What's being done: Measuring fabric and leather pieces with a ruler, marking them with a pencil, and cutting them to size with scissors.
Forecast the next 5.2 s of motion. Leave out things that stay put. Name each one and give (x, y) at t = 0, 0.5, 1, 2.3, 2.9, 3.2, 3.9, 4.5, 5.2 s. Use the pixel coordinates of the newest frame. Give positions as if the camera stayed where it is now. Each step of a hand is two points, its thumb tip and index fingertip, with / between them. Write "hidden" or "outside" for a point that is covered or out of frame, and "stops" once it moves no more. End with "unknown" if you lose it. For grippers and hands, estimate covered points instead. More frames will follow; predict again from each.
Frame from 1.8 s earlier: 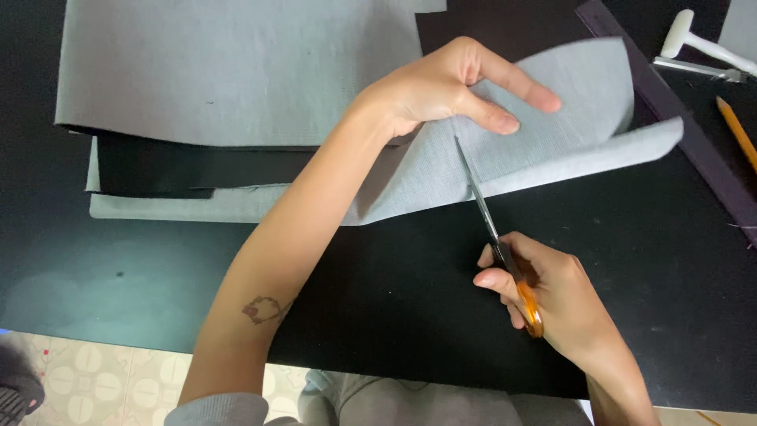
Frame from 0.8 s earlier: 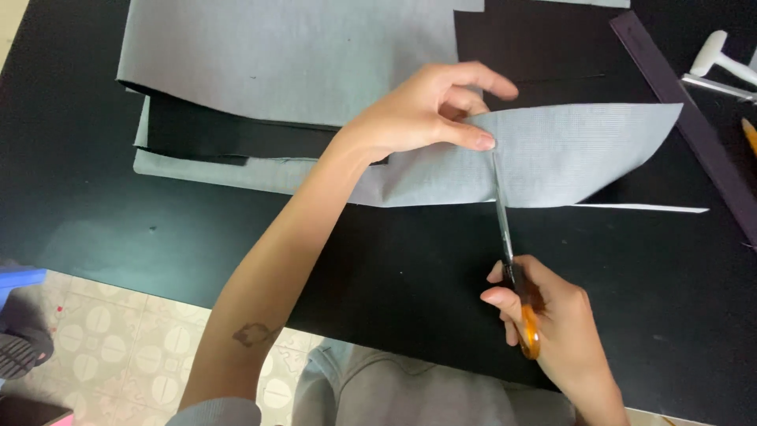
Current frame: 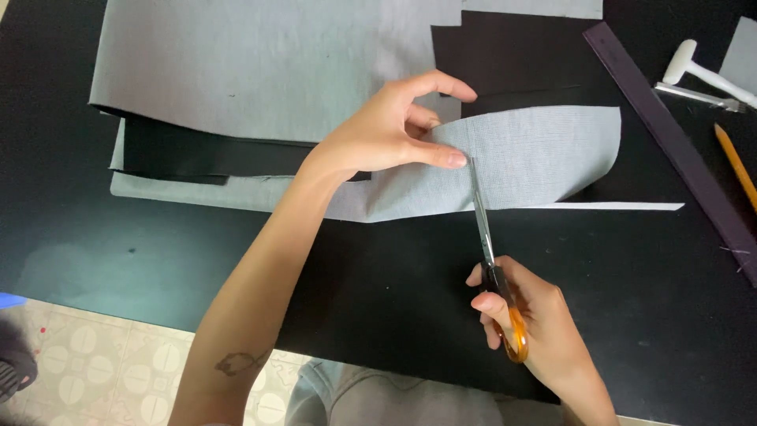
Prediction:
orange-handled scissors: (491, 266) (493, 258) (491, 252) (491, 235) (486, 236) (486, 237) (484, 236) (484, 234) (482, 225)
large folded grey and black leather sheet: (313, 92) (309, 94) (306, 97) stops
longer grey-backed black leather rectangle: (544, 154) (530, 155) (520, 148) (515, 146) (516, 146) (518, 147) (525, 152) stops
left hand: (463, 164)/(472, 103) (459, 162)/(471, 92) (452, 181)/(477, 88) (449, 181)/(464, 95) (449, 181)/(465, 95) (450, 182)/(468, 101) (451, 155)/(450, 109) (452, 157)/(445, 115) (452, 156)/(441, 130)
right hand: (476, 296)/(471, 291) (475, 289)/(474, 283) (476, 281)/(473, 278) (475, 270)/(478, 266) (471, 265)/(474, 274) (468, 265)/(474, 275) (474, 264)/(465, 267) (470, 263)/(467, 264) (467, 255)/(464, 260)

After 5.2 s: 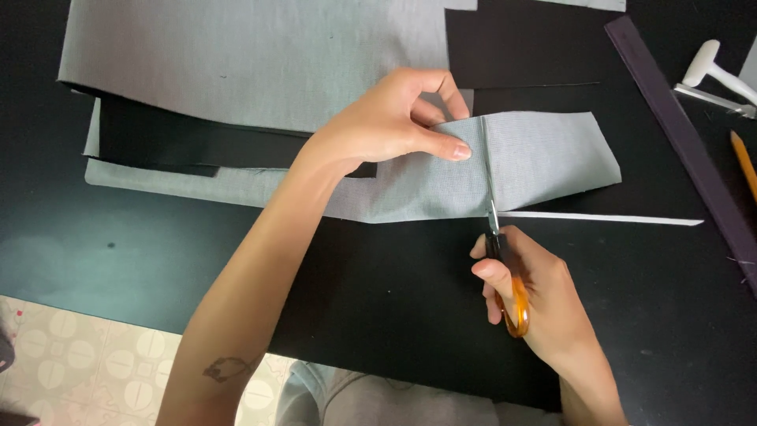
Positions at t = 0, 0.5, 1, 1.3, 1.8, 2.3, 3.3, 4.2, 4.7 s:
orange-handled scissors: (496, 231) (496, 230) (497, 224) (498, 226) (612, 250) outside outside outside outside
large folded grey and black leather sheet: (303, 83) (302, 82) (303, 84) (303, 85) (391, 53) stops
longer grey-backed black leather rectangle: (551, 157) (550, 156) (551, 155) (553, 156) (556, 157) (557, 165) (681, 164) outside outside
left hand: (468, 157)/(458, 127) (469, 157)/(456, 129) (469, 159)/(456, 133) (470, 161)/(454, 134) (464, 170)/(471, 141) (512, 182)/(510, 133) (637, 169)/(621, 127) (603, 172)/(543, 164) (464, 97)/(478, 47)
right hand: (480, 264)/(474, 265) (477, 258)/(478, 269) (476, 253)/(478, 265) (474, 252)/(482, 266) (601, 289)/(563, 272) (700, 290)/(690, 280) outside outside outside

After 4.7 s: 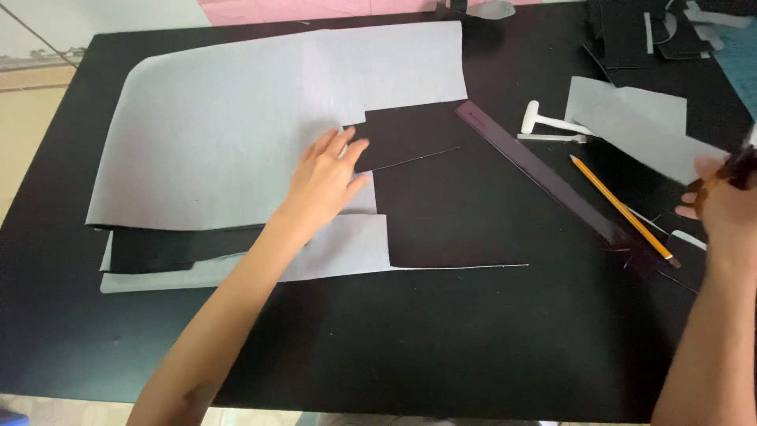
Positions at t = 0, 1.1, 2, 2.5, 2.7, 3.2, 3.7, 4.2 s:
orange-handled scissors: (736, 168) outside (716, 260) (699, 222) (505, 253) (512, 247) (527, 215) (504, 175)
large folded grey and black leather sheet: (290, 160) (290, 160) (300, 160) (230, 186) (217, 195) (208, 201) (107, 183) (115, 182)
longer grey-backed black leather rectangle: (653, 136) (591, 186) stops
shorter grey-backed black leather rectangle: (400, 138) (622, 230) (632, 211) stops
dark purple ruler: (554, 185) (554, 185) (554, 185) (554, 185) (554, 185) (490, 250) (498, 214) (520, 186)
white tape roll: hidden hidden hidden (298, 80) (298, 80) (298, 80) (298, 80) (231, 141)
left hand: (366, 178)/(365, 145) (629, 221)/(625, 233) (310, 247)/(335, 209) (110, 230)/(156, 213) (53, 239)/(69, 207) (287, 315)/(283, 268) (59, 337)/(76, 300) (266, 151)/(226, 141)
right hand: (699, 161)/(703, 161) (728, 206)/(733, 223) (699, 216)/(705, 199) (648, 222)/(660, 211) (497, 280)/(524, 246) (534, 271)/(531, 239) (547, 235)/(551, 212) (486, 201)/(519, 174)

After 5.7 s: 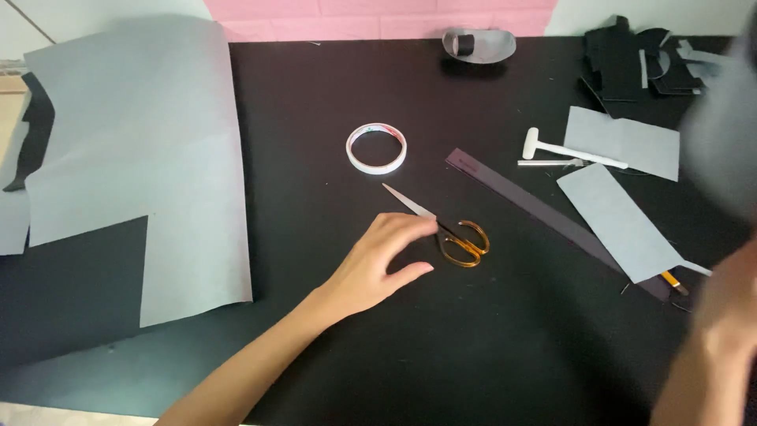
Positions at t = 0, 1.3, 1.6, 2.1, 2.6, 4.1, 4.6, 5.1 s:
orange-handled scissors: (444, 228) (511, 175) (476, 126) (463, 131) stops
longer grey-backed black leather rectangle: (619, 221) (619, 221) (619, 221) (619, 221) (647, 234) (492, 205) (495, 221) (462, 198)
shorter grey-backed black leather rectangle: hidden (412, 240) (412, 240) (408, 242) (425, 238) (446, 240) (443, 249) (451, 238)
left hand: (426, 267)/(433, 226) (347, 240)/(394, 227) (361, 238)/(382, 213) (383, 272)/(392, 208) (405, 211)/(405, 208) (413, 248)/(416, 198) (423, 221)/(423, 201) (415, 211)/(415, 205)

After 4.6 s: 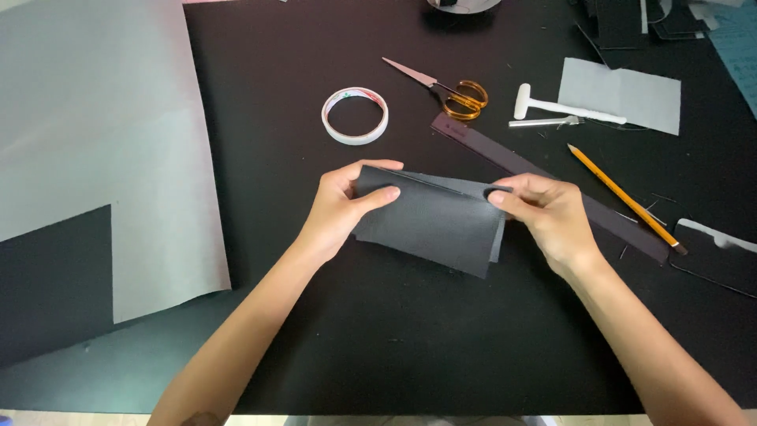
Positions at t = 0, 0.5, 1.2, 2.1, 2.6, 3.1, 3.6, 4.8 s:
longer grey-backed black leather rectangle: (473, 192) (436, 168) (437, 169) (448, 200) (434, 251) (453, 256) (455, 261) (571, 155)
shorter grey-backed black leather rectangle: (426, 222) (435, 210) (440, 209) (446, 219) (429, 256) (450, 266) (456, 267) (428, 204)
left hand: (402, 193)/(402, 172) (393, 183)/(393, 176) (395, 189)/(397, 184) (404, 197)/(404, 182) (440, 223)/(435, 211) (430, 212)/(430, 200) (430, 218)/(433, 205) (394, 189)/(397, 188)
right hand: (485, 196)/(485, 186) (485, 215)/(489, 208) (503, 195)/(497, 206) (506, 189)/(504, 204) (465, 211)/(464, 200) (488, 210)/(487, 220) (489, 202)/(495, 230) (569, 165)/(594, 194)

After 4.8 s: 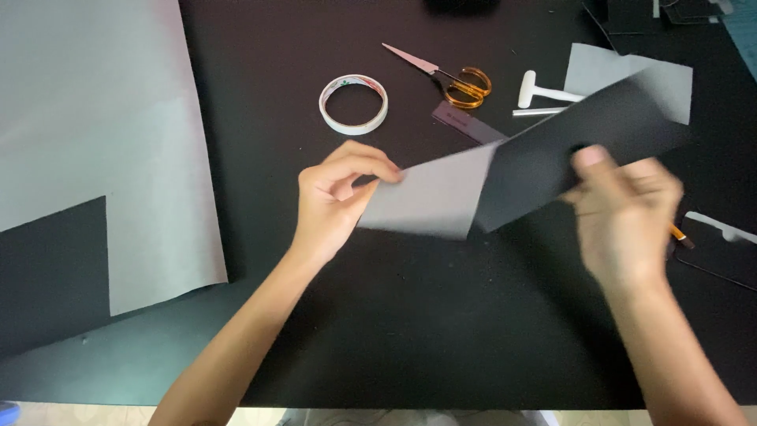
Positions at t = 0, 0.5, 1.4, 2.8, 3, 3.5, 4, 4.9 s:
longer grey-backed black leather rectangle: (580, 148) (605, 138) (611, 142) (461, 238) (461, 227) (460, 227) (444, 217) (416, 131)
shorter grey-backed black leather rectangle: (428, 198) (449, 223) (399, 203) (334, 173) stops
dark purple ruler: (475, 129) (475, 129) (475, 129) (475, 129) (475, 129) (475, 129) (540, 169) (630, 231)
yellow pencil: (680, 235) (680, 235) (680, 235) (651, 139) (687, 173) (587, 239) (560, 231) (510, 261)
left hand: (394, 182)/(397, 181) (442, 242)/(446, 202) (394, 231)/(369, 204) (429, 274)/(448, 243) (447, 261)/(454, 230) (451, 251)/(465, 222) (447, 218)/(430, 198) (378, 143)/(384, 126)
right hand: (575, 158)/(601, 188) (615, 146)/(666, 151) (619, 154)/(643, 148) (647, 137)/(653, 136) (734, 126)/(709, 95) (539, 181)/(527, 173) (566, 192)/(526, 168) (473, 124)/(472, 111)

